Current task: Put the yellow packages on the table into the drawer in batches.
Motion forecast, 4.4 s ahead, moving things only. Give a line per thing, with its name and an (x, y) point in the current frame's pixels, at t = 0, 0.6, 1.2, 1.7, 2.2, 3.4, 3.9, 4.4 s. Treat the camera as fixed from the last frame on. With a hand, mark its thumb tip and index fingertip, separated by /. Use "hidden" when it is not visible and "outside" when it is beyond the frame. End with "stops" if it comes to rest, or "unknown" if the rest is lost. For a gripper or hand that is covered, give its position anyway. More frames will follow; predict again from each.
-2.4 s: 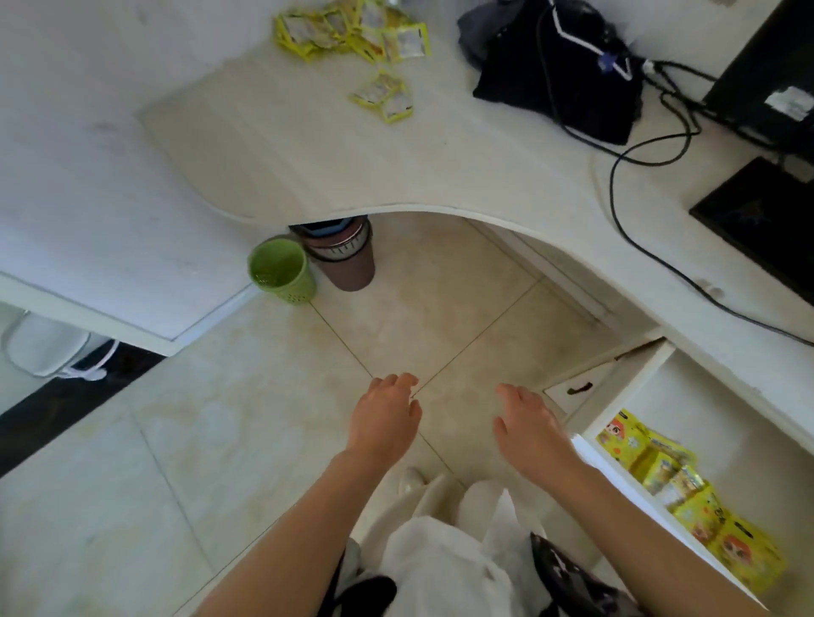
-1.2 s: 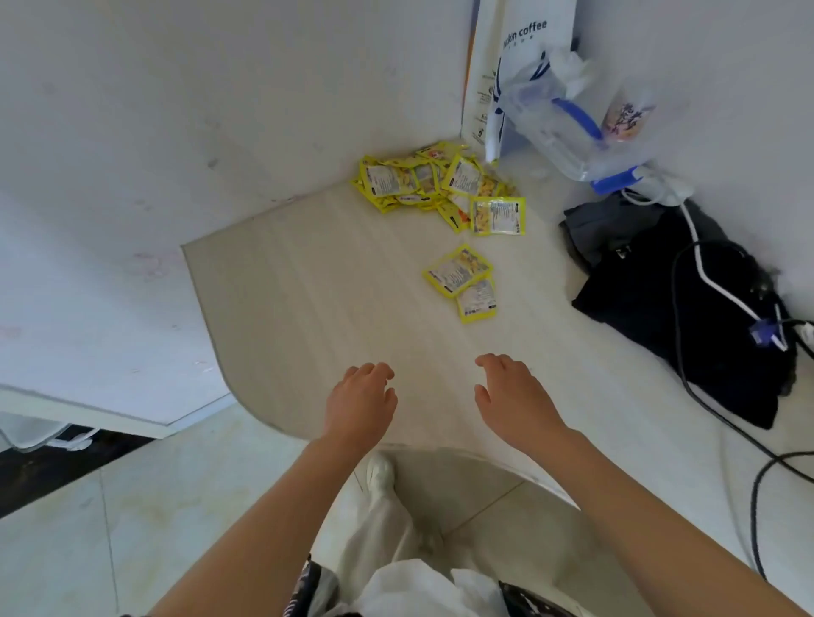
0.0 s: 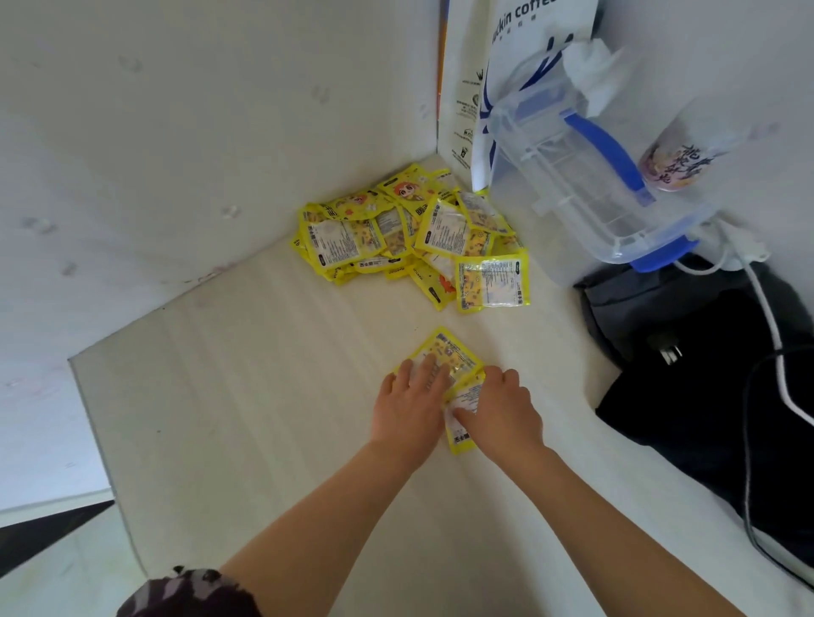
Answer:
bunch of yellow packets: (439, 359) (388, 364) (374, 327) (355, 247) (353, 258) (358, 225) (361, 239) (362, 250)
bunch of yellow packets: (464, 413) (457, 402) (471, 340) (481, 290) (477, 291) (473, 230) (477, 257) (492, 242)
left hand: (434, 417)/(440, 375) (374, 420)/(394, 370) (342, 345)/(357, 329) (342, 255)/(342, 232) (345, 259)/(333, 234) (365, 219)/(360, 204) (367, 253)/(351, 241) (367, 243)/(348, 238)
right hand: (452, 405)/(487, 376) (450, 406)/(475, 375) (484, 341)/(481, 330) (499, 281)/(492, 273) (496, 279)/(493, 272) (481, 229)/(490, 222) (483, 255)/(492, 240) (494, 239)/(501, 234)

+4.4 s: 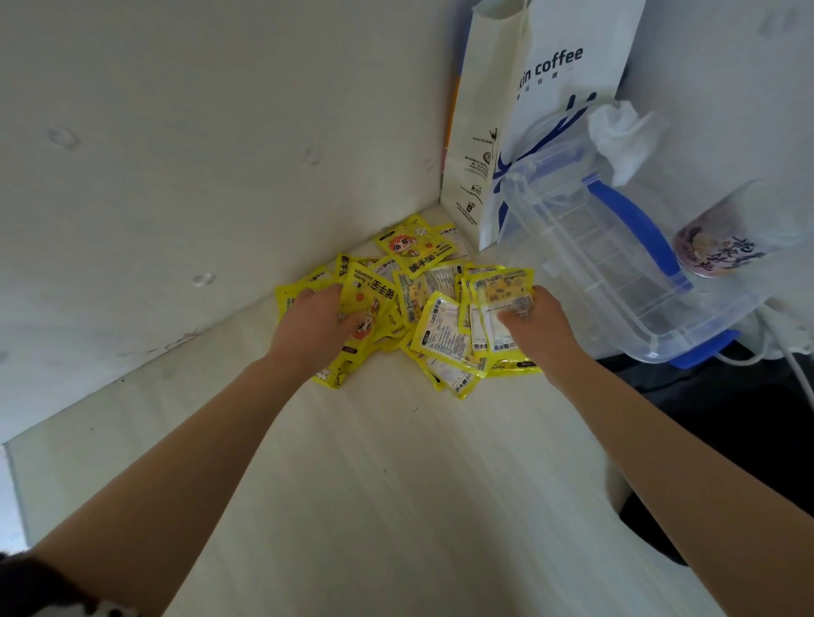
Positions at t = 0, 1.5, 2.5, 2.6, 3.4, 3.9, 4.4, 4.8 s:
bunch of yellow packets: (355, 318) (346, 430) outside outside outside outside outside hidden
bunch of yellow packets: (501, 312) (513, 349) outside outside outside outside hidden hidden
left hand: (362, 314)/(339, 304) (347, 421)/(345, 417) outside outside outside outside outside unknown
right hand: (505, 311)/(512, 304) (514, 353)/(525, 345) outside outside outside outside unknown

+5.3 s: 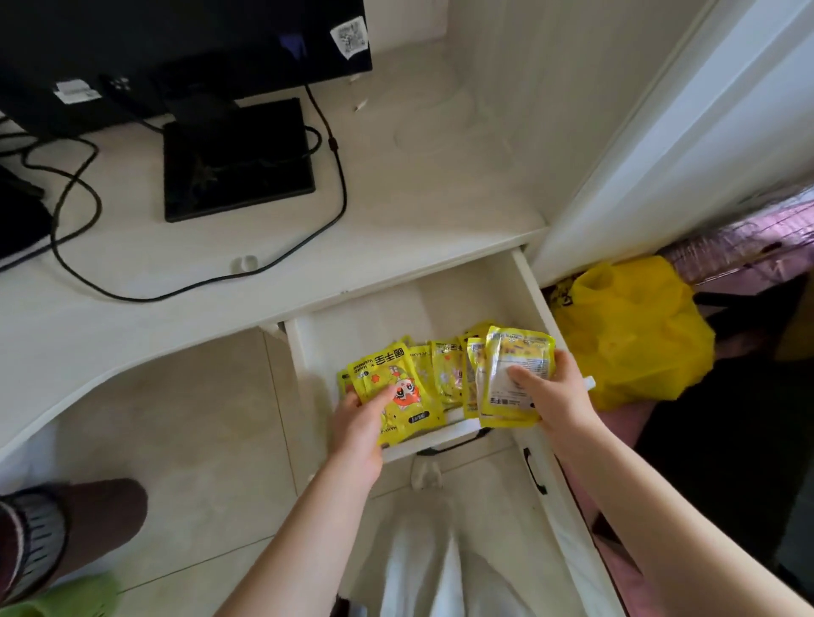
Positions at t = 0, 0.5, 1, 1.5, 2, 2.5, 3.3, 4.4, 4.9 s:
bunch of yellow packets: (396, 391) (438, 364) (445, 370) (445, 370) (445, 370) (445, 370) hidden hidden hidden
bunch of yellow packets: (511, 375) (492, 348) (481, 352) (481, 352) (481, 352) (481, 352) hidden hidden hidden
left hand: (404, 384)/(392, 384) (444, 352)/(407, 358) (414, 381)/(413, 375) (382, 441)/(375, 427) outside outside outside outside outside
right hand: (509, 367)/(527, 353) (495, 341)/(498, 326) (512, 354)/(511, 347) (493, 387)/(483, 375) (339, 539)/(327, 511) outside outside outside outside

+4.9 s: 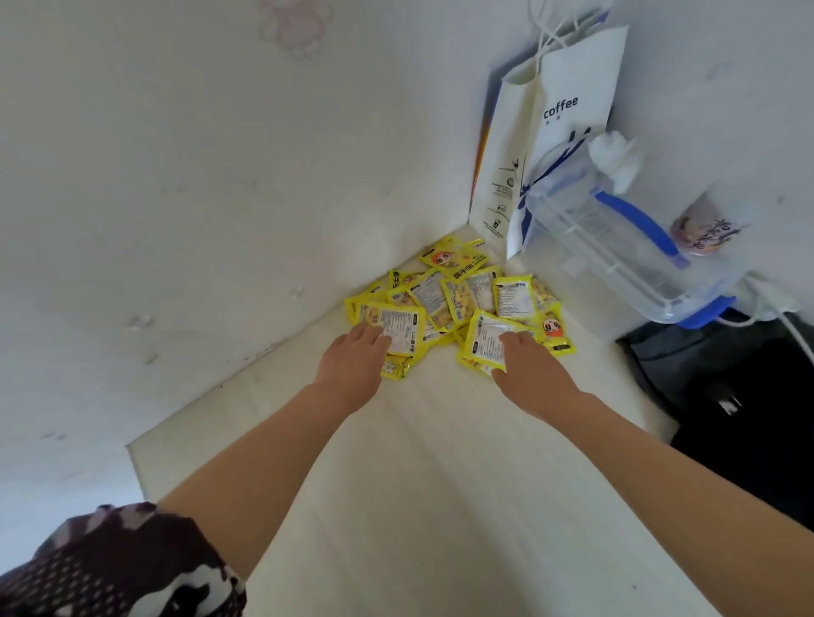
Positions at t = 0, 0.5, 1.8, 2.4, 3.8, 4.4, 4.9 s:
bunch of yellow packets: (393, 335) (399, 338) (396, 347) (390, 357) (371, 309) (364, 336) (365, 348)
bunch of yellow packets: (493, 341) (484, 344) (494, 365) (493, 367) (521, 320) (520, 316) (519, 324)
left hand: (371, 362)/(386, 331) (361, 360)/(383, 330) (385, 348)/(374, 338) (387, 355)/(371, 357) (376, 308)/(368, 304) (370, 336)/(359, 334) (368, 347)/(359, 343)
right hand: (495, 367)/(504, 340) (484, 400)/(499, 354) (494, 362)/(495, 337) (495, 364)/(495, 342) (511, 315)/(516, 306) (512, 314)/(519, 303) (516, 320)/(521, 308)

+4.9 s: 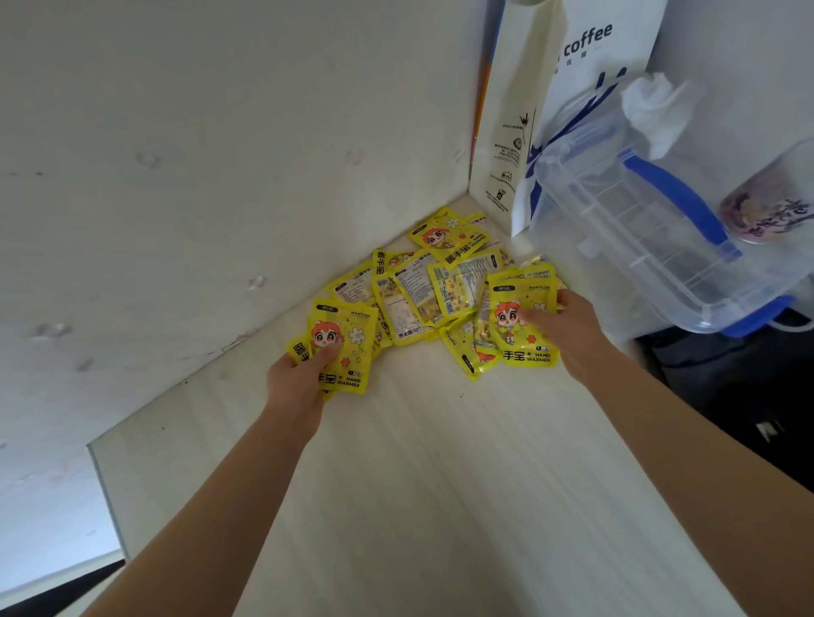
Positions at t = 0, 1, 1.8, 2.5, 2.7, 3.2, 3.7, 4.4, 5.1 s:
bunch of yellow packets: (338, 346) (343, 544) outside outside outside outside outside outside outside
bunch of yellow packets: (520, 318) (520, 558) outside outside outside outside outside outside outside
left hand: (341, 347)/(333, 340) (315, 615)/(322, 575) outside outside outside outside outside outside outside
right hand: (515, 314)/(523, 299) outside/(526, 614) outside unknown

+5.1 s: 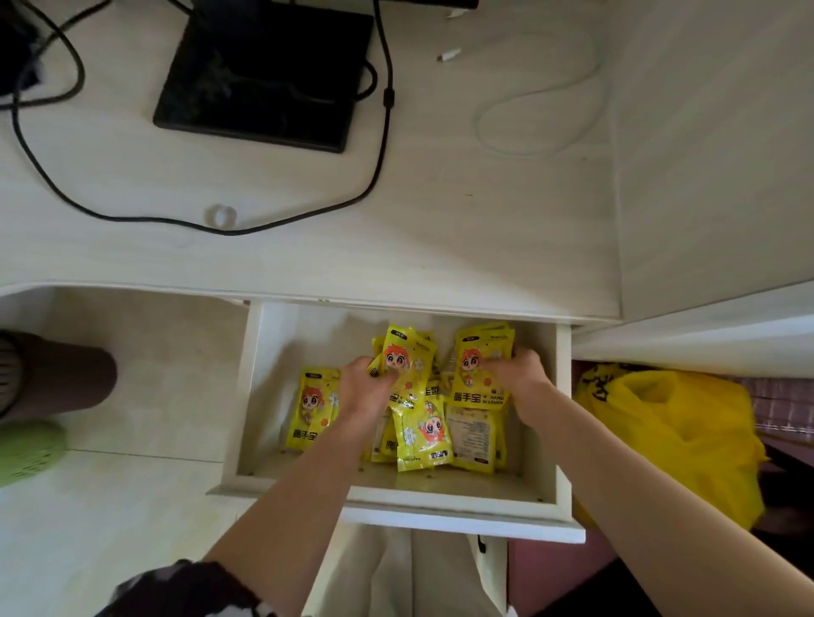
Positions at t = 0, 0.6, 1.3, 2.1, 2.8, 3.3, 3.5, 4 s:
bunch of yellow packets: (403, 364) (418, 344) (418, 344) (418, 344) hidden hidden hidden hidden
bunch of yellow packets: (482, 365) (470, 320) (470, 320) (470, 320) hidden hidden hidden hidden
left hand: (398, 368)/(390, 369) (352, 426)/(346, 408) outside outside outside outside outside outside
right hand: (479, 364)/(484, 361) (490, 408)/(496, 381) (193, 603)/(189, 542) outside outside outside outside outside

